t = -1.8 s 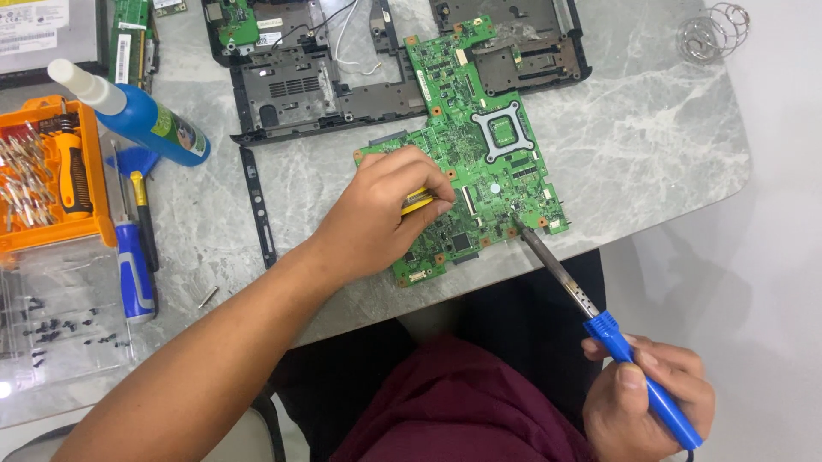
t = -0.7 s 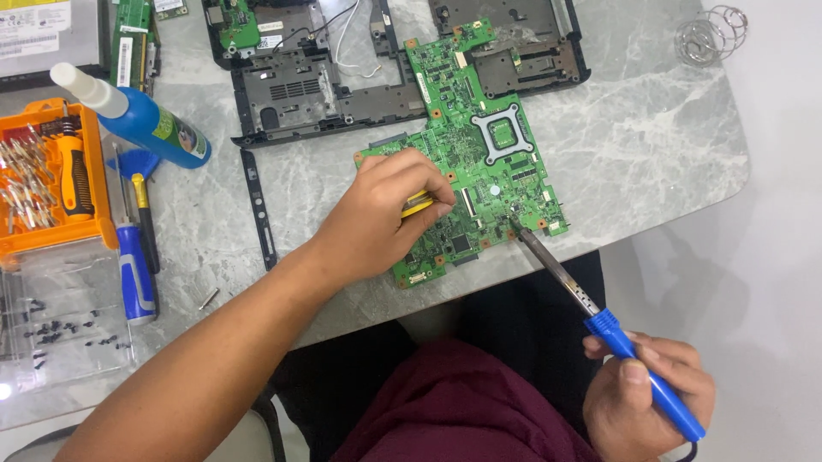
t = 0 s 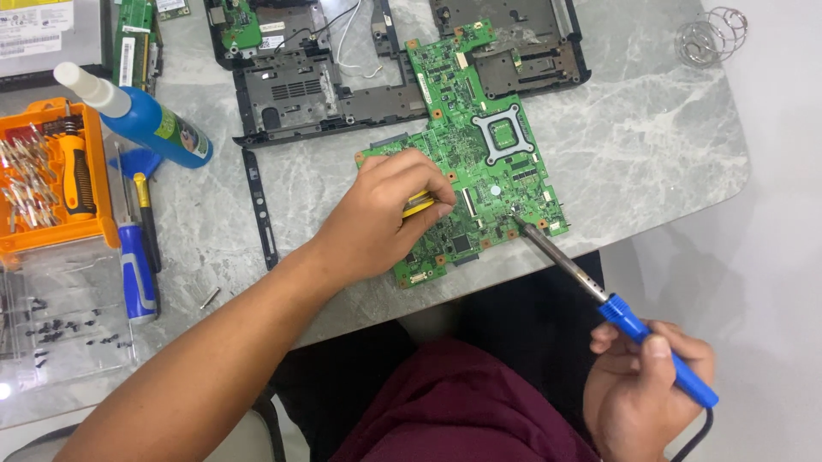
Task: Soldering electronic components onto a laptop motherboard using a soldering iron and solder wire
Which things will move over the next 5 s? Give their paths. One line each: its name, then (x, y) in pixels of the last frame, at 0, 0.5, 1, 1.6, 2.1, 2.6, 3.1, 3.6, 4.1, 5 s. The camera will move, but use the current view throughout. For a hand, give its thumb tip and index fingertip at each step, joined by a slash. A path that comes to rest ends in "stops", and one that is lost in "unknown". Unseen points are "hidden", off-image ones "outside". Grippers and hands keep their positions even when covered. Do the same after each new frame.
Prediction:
blue-handled soldering iron: (614, 309) (621, 306) (617, 309) (619, 312) (619, 313) (618, 314) (612, 314) (616, 306) (617, 287) (616, 292)
yellow spool of solder wire: (417, 203) (420, 210) (443, 220) (478, 200) (475, 206) (477, 210) (476, 211) (475, 208) (470, 193) (464, 203)
left hand: (447, 208)/(445, 208) (451, 210)/(449, 214) (471, 213)/(471, 222) (497, 208)/(497, 207) (491, 208)/(494, 209) (491, 202)/(492, 215) (493, 205)/(491, 214) (491, 204)/(495, 210) (483, 190)/(490, 191) (485, 187)/(480, 200)
right hand: (654, 339)/(662, 340) (661, 332)/(663, 331) (659, 337)/(665, 339) (660, 340)/(668, 344) (660, 341)/(672, 347) (657, 344)/(671, 349) (652, 345)/(667, 349) (658, 333)/(666, 336) (660, 314)/(669, 318) (656, 320)/(667, 318)

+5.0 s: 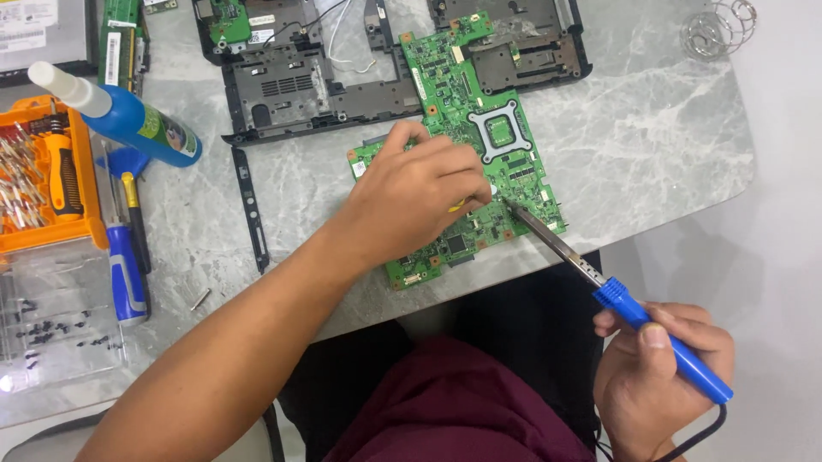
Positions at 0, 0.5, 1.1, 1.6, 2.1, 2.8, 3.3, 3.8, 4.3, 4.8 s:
blue-handled soldering iron: (613, 295) (607, 294) (605, 295) (606, 293) (600, 295) (596, 297) (606, 294) stops
right hand: (652, 326)/(665, 323) (648, 323)/(662, 323) (645, 323)/(658, 322) (648, 322)/(658, 322) (638, 327)/(654, 326) (635, 328)/(651, 325) (646, 321)/(655, 319) stops

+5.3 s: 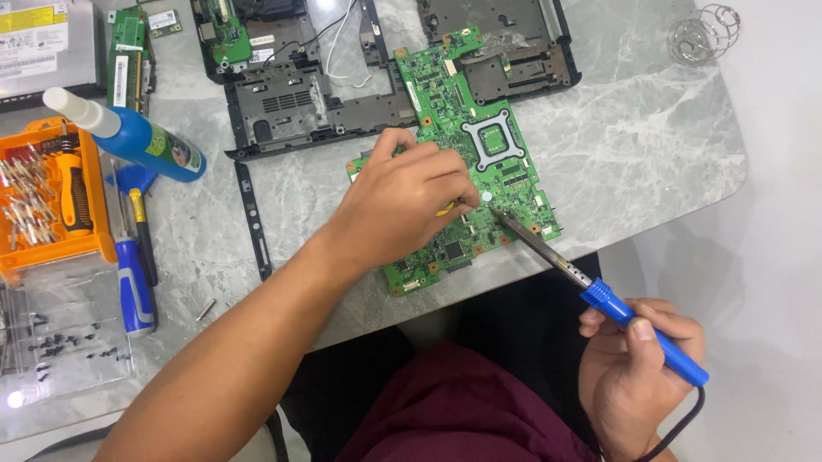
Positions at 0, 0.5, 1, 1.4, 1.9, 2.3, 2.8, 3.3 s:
blue-handled soldering iron: (598, 295) (596, 290) (598, 286) (608, 288) (589, 281) (607, 288) (591, 273) (611, 286)
yellow spool of solder wire: (444, 208) (444, 207) (442, 204) (438, 199) (433, 194) (415, 166) stops
left hand: (468, 201)/(467, 205) (469, 200)/(466, 205) (469, 199)/(468, 199) (461, 194)/(461, 194) (455, 189)/(456, 190) (443, 161)/(438, 159) (434, 152)/(433, 152) (435, 155)/(434, 160)
right hand: (637, 321)/(646, 317) (635, 317)/(642, 315) (638, 311)/(647, 309) (648, 317)/(659, 317) (628, 308)/(640, 309) (647, 318)/(660, 315) (632, 300)/(646, 298) (654, 311)/(666, 309)

